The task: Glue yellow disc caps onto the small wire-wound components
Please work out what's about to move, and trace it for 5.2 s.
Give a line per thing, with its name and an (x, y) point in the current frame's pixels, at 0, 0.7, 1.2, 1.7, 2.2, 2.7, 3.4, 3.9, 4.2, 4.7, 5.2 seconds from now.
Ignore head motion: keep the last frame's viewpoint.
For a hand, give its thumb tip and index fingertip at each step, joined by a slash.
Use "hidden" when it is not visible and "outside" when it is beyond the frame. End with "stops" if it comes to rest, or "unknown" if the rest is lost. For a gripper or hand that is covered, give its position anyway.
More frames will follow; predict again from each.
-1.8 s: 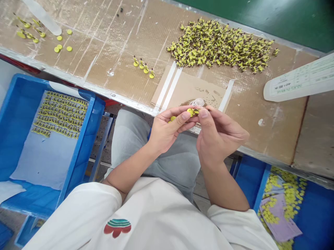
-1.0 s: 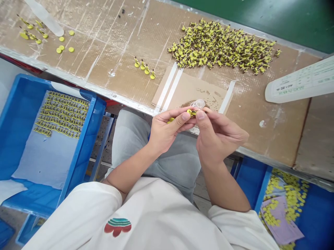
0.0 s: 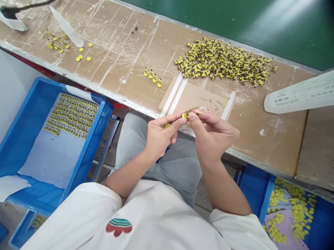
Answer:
yellow disc cap: (184, 116) (171, 113) (160, 111) (150, 105) (157, 86) (158, 89) stops
small wire-wound component: (187, 115) (174, 113) (163, 110) (153, 104) (158, 83) stops
yellow disc cap: hidden hidden hidden hidden (139, 115) (139, 115) (144, 115) (163, 120) (168, 126) (183, 133) (175, 117)
bunch of yellow disc caps: (166, 126) (155, 123) (146, 120) (138, 116) (139, 110) (140, 110) (142, 111) (149, 123) (157, 130) (173, 134) (166, 121)
left hand: (187, 119)/(185, 112) (172, 115)/(170, 112) (160, 113)/(158, 110) (150, 106)/(149, 103) (138, 100)/(145, 99) (138, 102)/(143, 99) (140, 102)/(146, 101) (155, 114)/(160, 110) (169, 126)/(174, 122) (182, 135)/(188, 128) (175, 120)/(175, 112)
right hand: (191, 116)/(195, 114) (177, 111)/(181, 110) (165, 110)/(169, 108) (154, 104)/(158, 101) (158, 86)/(160, 85) (159, 90)/(161, 85) (147, 120)/(148, 116) (165, 118)/(171, 116) (172, 124)/(175, 119) (186, 135)/(190, 125) (217, 87)/(224, 81)

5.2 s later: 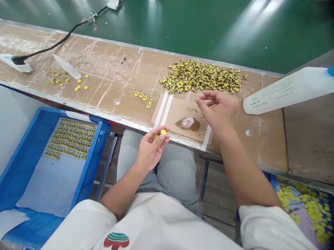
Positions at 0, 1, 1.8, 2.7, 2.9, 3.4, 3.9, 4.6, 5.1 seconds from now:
yellow disc cap: (163, 132) (163, 122) (171, 118) (171, 118) (172, 117) (172, 118) (172, 118) (182, 126) (182, 128)
small wire-wound component: hidden (203, 98) (192, 119) (191, 119) (194, 120) (192, 122) (193, 121) (201, 123) (188, 126)
bunch of yellow disc caps: (156, 136) hidden (163, 123) hidden hidden hidden (163, 123) (171, 132) (170, 134)
left hand: (164, 135)/(163, 128) (162, 123)/(163, 119) (171, 121)/(170, 115) (169, 119)/(169, 112) (169, 119)/(169, 111) (171, 120)/(171, 113) (170, 120)/(170, 111) (180, 127)/(182, 122) (180, 129)/(183, 122)
right hand: (197, 101)/(202, 96) (201, 97)/(205, 95) (194, 120)/(198, 117) (193, 120)/(197, 118) (195, 120)/(200, 118) (192, 122)/(195, 120) (193, 121)/(198, 119) (204, 122)/(206, 118) (192, 126)/(196, 122)

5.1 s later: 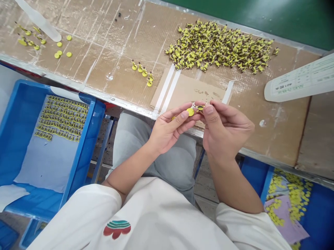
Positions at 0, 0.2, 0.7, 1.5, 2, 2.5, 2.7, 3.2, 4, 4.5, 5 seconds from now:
yellow disc cap: (190, 112) (189, 112) (189, 112) (188, 112) (188, 111) (189, 112) (189, 113) (189, 113) (187, 113) (180, 110) (172, 109)
small wire-wound component: (200, 108) (200, 109) (200, 109) (195, 110) (193, 110) (194, 110) (194, 111) (193, 111) (189, 112) (182, 110) (175, 109)
bunch of yellow disc caps: (173, 118) (173, 118) (173, 118) (171, 118) (171, 118) (172, 118) (172, 118) (172, 118) (168, 118) (162, 122) (156, 122)
left hand: (187, 112)/(191, 104) (187, 114)/(190, 105) (188, 113)/(190, 105) (186, 110)/(191, 106) (187, 110)/(189, 107) (188, 110)/(190, 107) (188, 111)/(190, 107) (188, 111)/(190, 108) (187, 111)/(188, 108) (181, 112)/(181, 107) (173, 112)/(173, 104)
right hand: (206, 109)/(211, 103) (206, 108)/(212, 102) (205, 110)/(210, 103) (199, 110)/(206, 104) (198, 110)/(206, 105) (199, 111)/(207, 105) (198, 111)/(206, 106) (198, 112)/(204, 106) (192, 113)/(199, 108) (185, 113)/(190, 108) (178, 108)/(183, 105)

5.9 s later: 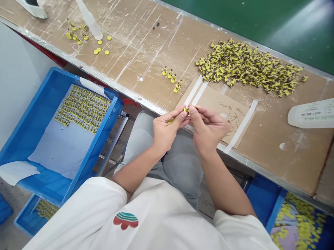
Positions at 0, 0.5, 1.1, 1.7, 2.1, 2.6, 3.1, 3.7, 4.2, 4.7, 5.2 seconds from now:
yellow disc cap: (186, 110) (175, 104) (174, 91) (175, 92) (175, 96) stops
small wire-wound component: (188, 110) (177, 104) (176, 90) (177, 91) (176, 94) stops
yellow disc cap: hidden hidden (151, 113) (149, 116) (155, 117) (182, 137) (200, 146) (206, 143) (191, 130) (196, 126) (197, 131)
bunch of yellow disc caps: (171, 121) (161, 116) (152, 108) (151, 107) (154, 108) (171, 124) (191, 144) (198, 142) hidden hidden hidden
left hand: (187, 113)/(186, 105) (176, 107)/(175, 101) (152, 102)/(155, 92) (150, 102)/(154, 99) (149, 102)/(158, 100) (179, 123)/(186, 122) (200, 150)/(207, 144) (208, 145)/(209, 140) (191, 129)/(190, 124) (199, 128)/(194, 121) (200, 134)/(195, 126)
right hand: (192, 109)/(195, 107) (179, 105)/(185, 101) (179, 92)/(181, 89) (175, 96)/(178, 91) (163, 118)/(167, 112) (180, 140)/(185, 136) (207, 147)/(205, 142) (210, 153)/(214, 144) (234, 83)/(233, 79) (237, 92)/(238, 83) (235, 94)/(235, 84)

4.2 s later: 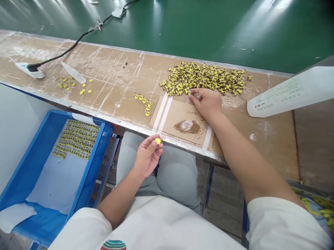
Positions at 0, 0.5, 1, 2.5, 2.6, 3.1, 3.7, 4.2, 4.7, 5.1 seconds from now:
yellow disc cap: (158, 141) (160, 137) (163, 142) (165, 115) (164, 115) (164, 114) (163, 115) (164, 114) (164, 115) (172, 123)
small wire-wound component: hidden hidden (194, 100) (190, 122) (188, 123) (186, 123) (190, 124) (189, 124) (190, 125) (206, 122)
bunch of yellow disc caps: hidden hidden hidden (156, 122) (156, 121) (156, 121) (155, 121) (156, 121) (156, 121) (162, 130)
left hand: (156, 141)/(158, 136) (160, 139)/(159, 133) (164, 143)/(161, 137) (164, 118)/(164, 112) (164, 117)/(163, 111) (158, 115)/(159, 107) (161, 116)/(163, 110) (158, 115)/(161, 108) (159, 115)/(161, 108) (170, 125)/(170, 118)
right hand: (192, 95)/(191, 91) (196, 101)/(195, 94) (196, 103)/(193, 95) (192, 124)/(195, 120) (190, 125)/(193, 121) (189, 125)/(192, 122) (192, 123)/(195, 120) (190, 122)/(193, 120) (191, 122)/(195, 120) (208, 120)/(208, 115)

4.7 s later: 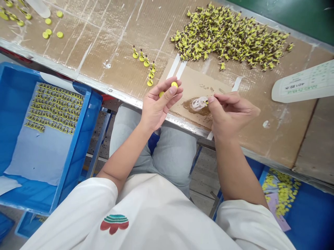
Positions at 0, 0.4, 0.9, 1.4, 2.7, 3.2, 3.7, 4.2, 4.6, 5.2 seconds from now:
yellow disc cap: (174, 85) (185, 97) (194, 110) stops
small wire-wound component: (207, 102) (233, 100) (215, 108) (203, 110) (201, 110) (199, 110) (198, 111) (198, 111) (196, 110) (195, 110)
bunch of yellow disc caps: (161, 94) (171, 106) (177, 116) (174, 117) (175, 117) (174, 117) (174, 117) (174, 117) (173, 117) hidden
left hand: (168, 84)/(172, 74) (184, 99)/(183, 89) (193, 110)/(195, 103) (193, 111)/(196, 103) (194, 110)/(197, 104) (193, 110)/(194, 105) (194, 111)/(194, 105) (194, 112)/(195, 105) (194, 111)/(194, 105) (196, 115)/(195, 102)
right hand: (210, 98)/(215, 96) (239, 97)/(239, 90) (222, 109)/(235, 103) (207, 111)/(221, 104) (205, 110)/(217, 105) (202, 113)/(216, 106) (202, 113)/(213, 108) (202, 115)/(212, 108) (200, 114)/(211, 108) (199, 112)/(208, 106)

